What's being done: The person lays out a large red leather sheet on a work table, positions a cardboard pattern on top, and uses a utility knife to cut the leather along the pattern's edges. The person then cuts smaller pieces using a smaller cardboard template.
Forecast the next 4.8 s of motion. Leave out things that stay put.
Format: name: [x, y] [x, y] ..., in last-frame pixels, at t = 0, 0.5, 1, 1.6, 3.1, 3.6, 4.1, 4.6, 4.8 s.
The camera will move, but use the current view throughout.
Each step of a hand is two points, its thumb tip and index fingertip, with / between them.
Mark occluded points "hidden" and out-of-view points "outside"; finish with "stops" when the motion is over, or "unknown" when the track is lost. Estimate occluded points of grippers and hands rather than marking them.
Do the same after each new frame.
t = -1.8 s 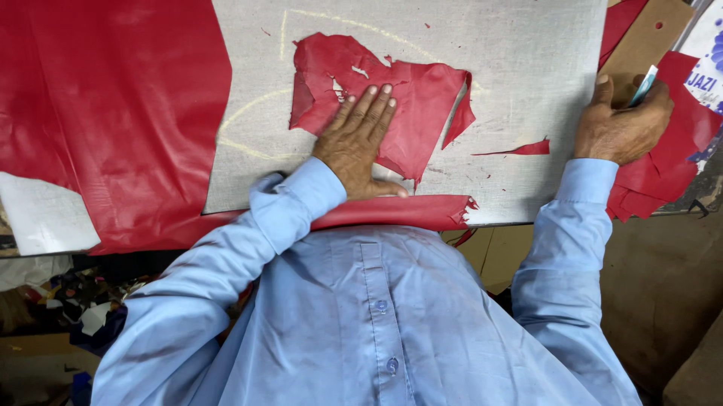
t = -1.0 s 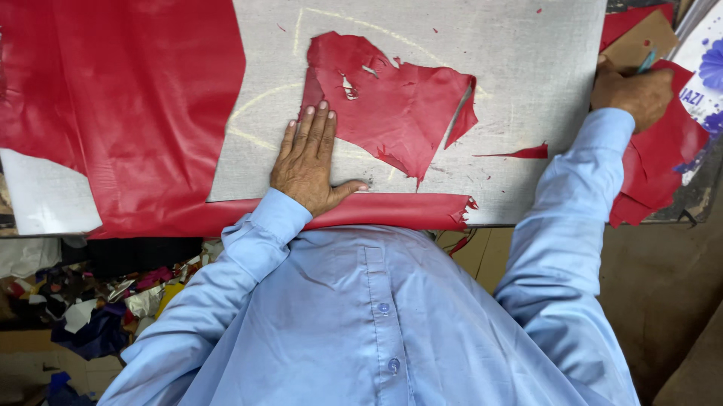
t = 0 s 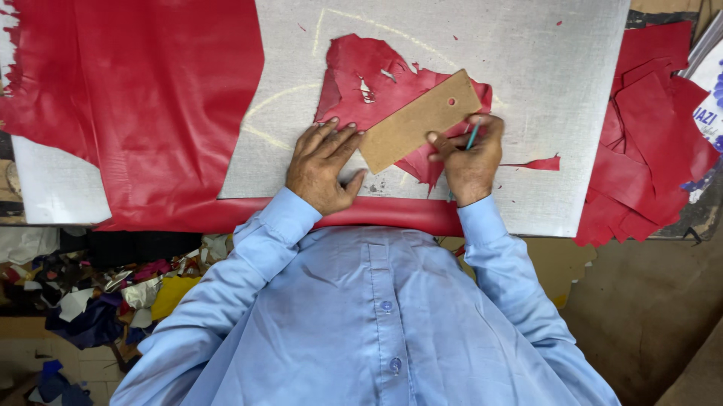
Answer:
teal utility knife: [473, 135] [471, 118] [473, 124] [495, 117] [465, 86] [465, 171] [374, 126] [428, 151] [480, 125]
brown cardboard template with a hole: [418, 121] [404, 116] [405, 113] [406, 111] [408, 110] [425, 111] [436, 104] [428, 109] [416, 113]
left hand: [361, 173]/[358, 132] [359, 164]/[351, 127] [358, 151]/[355, 132] [366, 149]/[359, 130] [350, 151]/[372, 134] [386, 110]/[397, 104] [382, 110]/[419, 97] [382, 117]/[401, 102] [365, 162]/[368, 119]
right hand: [434, 134]/[470, 119] [441, 131]/[465, 96] [451, 126]/[464, 104] [475, 126]/[490, 91] [467, 97]/[468, 78] [466, 185]/[462, 163] [370, 127]/[370, 102] [437, 165]/[429, 143] [461, 130]/[472, 103]

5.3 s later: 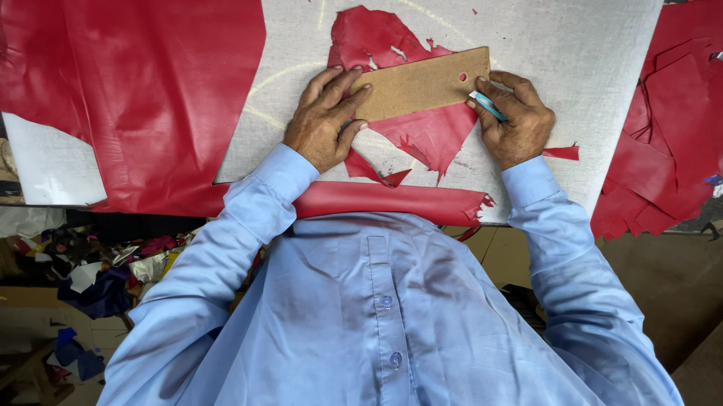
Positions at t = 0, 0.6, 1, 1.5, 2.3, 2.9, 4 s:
teal utility knife: [488, 106] [445, 114] [416, 119] [546, 89] outside [489, 160] [444, 155]
brown cardboard template with a hole: [421, 86] [413, 89] [417, 85] [419, 96] [429, 182] [432, 168] [671, 47]
ragged red leather scrap: [384, 51] [384, 51] [384, 51] [384, 51] [398, 47] [374, 36] [381, 98]
rectangular red leather piece: hidden hidden hidden hidden [687, 104] outside hidden
triangular red leather offcut: hidden hidden hidden [432, 143] [432, 143] [432, 143] [412, 165]
left hand: [364, 125]/[367, 89] [360, 104]/[386, 88] [378, 93]/[389, 78] [359, 130]/[385, 101] [375, 188]/[378, 81] [375, 214]/[385, 191] [369, 101]/[373, 93]
right hand: [469, 102]/[481, 80] [419, 136]/[394, 126] [377, 138]/[357, 131] [541, 96]/[531, 84] [716, 139]/outside [473, 191]/[489, 158] [428, 160]/[445, 125]

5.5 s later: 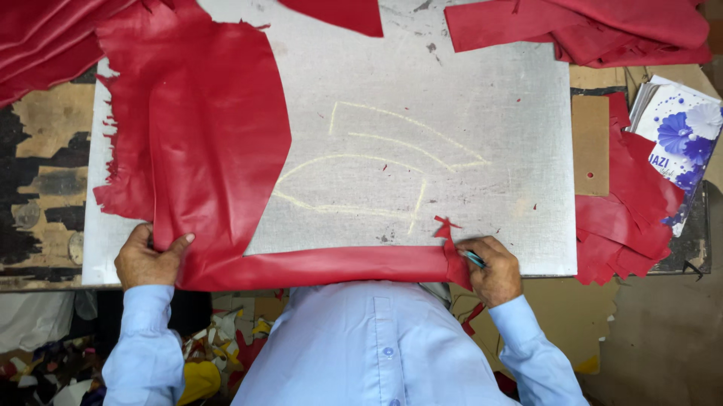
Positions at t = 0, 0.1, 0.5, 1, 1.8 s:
teal utility knife: [472, 258] [489, 258] [457, 276] [573, 78] [549, 137]
large red leather sheet: [203, 147] [205, 142] [207, 154] [329, 158] [307, 167]
left hand: [190, 238]/[168, 236] [188, 238]/[166, 237] [184, 227]/[168, 214] [198, 76]/[172, 49] [223, 93]/[197, 52]
right hand: [467, 259]/[470, 242] [481, 262]/[481, 248] [439, 280]/[449, 266] [561, 78]/[562, 76] [459, 132]/[477, 96]

